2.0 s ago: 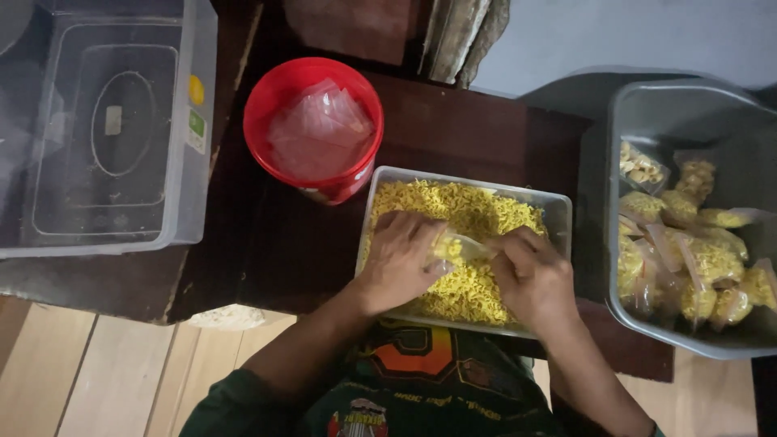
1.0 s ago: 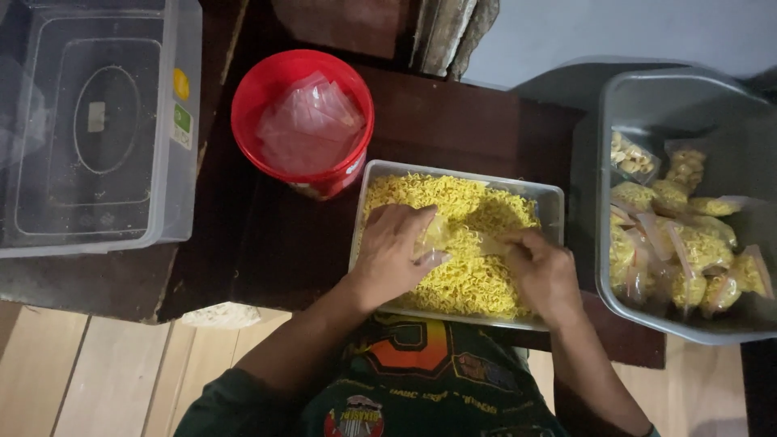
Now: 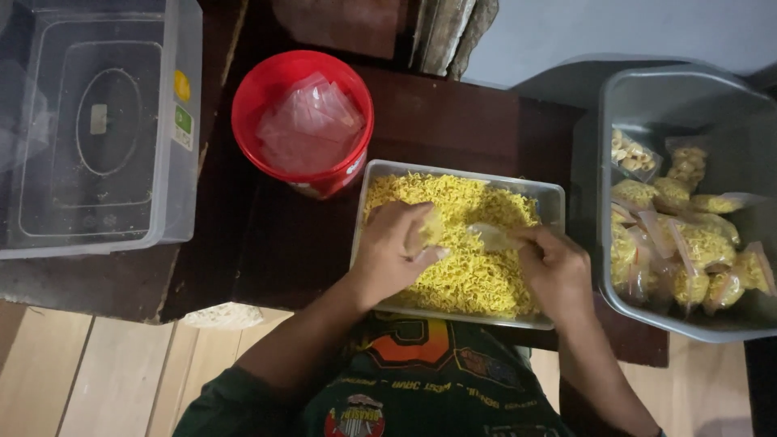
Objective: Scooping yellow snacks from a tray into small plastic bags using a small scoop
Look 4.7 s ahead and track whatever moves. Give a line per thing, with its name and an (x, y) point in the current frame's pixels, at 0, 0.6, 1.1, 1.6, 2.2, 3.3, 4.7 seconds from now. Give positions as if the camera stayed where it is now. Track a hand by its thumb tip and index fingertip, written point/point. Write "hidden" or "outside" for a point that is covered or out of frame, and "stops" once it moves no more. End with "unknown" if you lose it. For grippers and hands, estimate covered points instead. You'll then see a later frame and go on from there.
small clear plastic scoop: (495, 237) (493, 240) (493, 228) (493, 237) (493, 233) (497, 248) (487, 221)
small clear plastic snack bag: (425, 232) (428, 232) (432, 236) (403, 210) (405, 193) (427, 217) (416, 213)
left hand: (441, 243)/(433, 203) (440, 243)/(433, 206) (444, 253)/(437, 212) (422, 223)/(415, 187) (421, 208)/(412, 177) (439, 233)/(429, 197) (436, 221)/(421, 186)
right hand: (528, 237)/(517, 227) (524, 248)/(511, 234) (531, 255)/(520, 244) (517, 262)/(513, 241) (517, 258)/(513, 235) (523, 271)/(514, 250) (516, 238)/(504, 220)

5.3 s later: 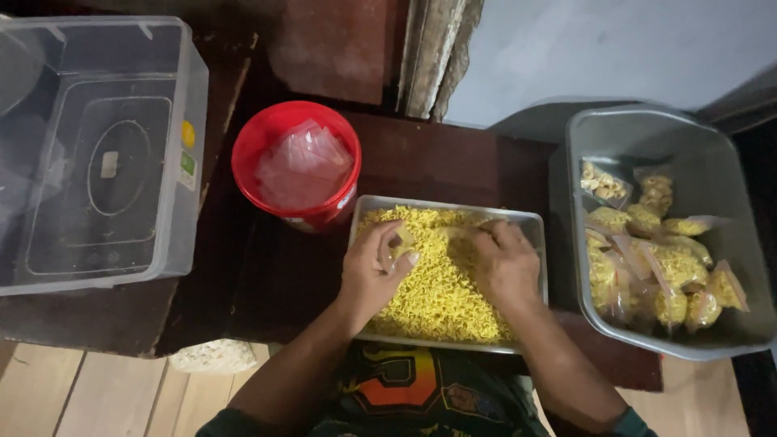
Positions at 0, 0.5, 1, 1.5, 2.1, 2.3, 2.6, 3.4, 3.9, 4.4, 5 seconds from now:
small clear plastic scoop: (461, 232) (445, 250) (442, 254) (471, 243) (468, 248) (461, 255) (444, 260) (459, 236) (471, 244) (473, 252) (442, 265)
small clear plastic snack bag: (396, 245) (396, 245) (398, 245) (408, 246) (417, 253) (422, 257) (424, 262) (407, 245) (408, 246) (418, 253) (424, 263)
left hand: (417, 254)/(401, 220) (416, 254)/(402, 220) (418, 255)/(401, 221) (423, 257)/(408, 222) (419, 258)/(415, 232) (418, 259)/(419, 238) (420, 266)/(424, 238) (421, 254)/(407, 225) (423, 256)/(409, 225) (428, 263)/(416, 232) (429, 269)/(426, 240)
right hand: (480, 244)/(467, 234) (474, 248)/(459, 247) (468, 250)/(465, 259) (484, 241)/(480, 242) (492, 239)/(483, 238) (485, 244)/(474, 243) (463, 255)/(455, 261) (488, 245)/(474, 239) (496, 243)/(485, 242) (504, 238)/(490, 237) (459, 259)/(454, 268)

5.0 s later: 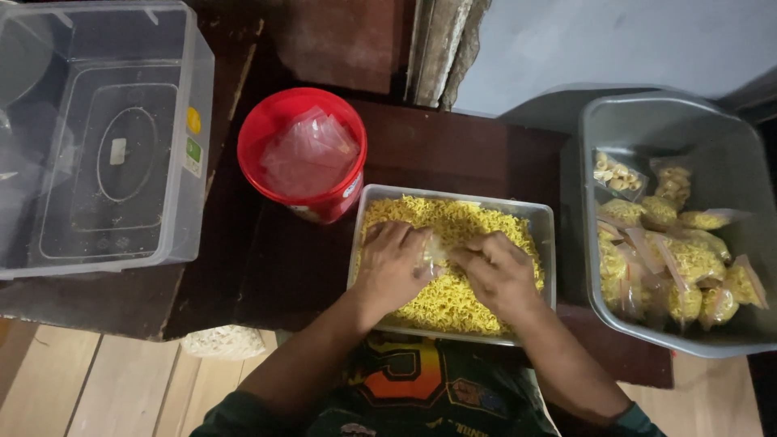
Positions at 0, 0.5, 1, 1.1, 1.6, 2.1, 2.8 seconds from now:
small clear plastic scoop: (447, 256) (458, 288) (467, 232) (484, 217) (464, 236) (461, 242) (456, 249)
small clear plastic snack bag: (429, 254) (393, 225) (397, 229) (396, 229) (396, 229) (400, 230) (412, 237)
left hand: (433, 260)/(430, 231) (416, 236)/(398, 204) (421, 236)/(402, 205) (420, 236)/(401, 205) (419, 237)/(400, 205) (421, 239)/(403, 206) (426, 247)/(413, 216)
right hand: (464, 250)/(459, 260) (473, 268)/(466, 280) (499, 230)/(492, 229) (507, 226)/(500, 225) (489, 233)/(483, 245) (492, 241)/(480, 239) (485, 241)/(475, 243)

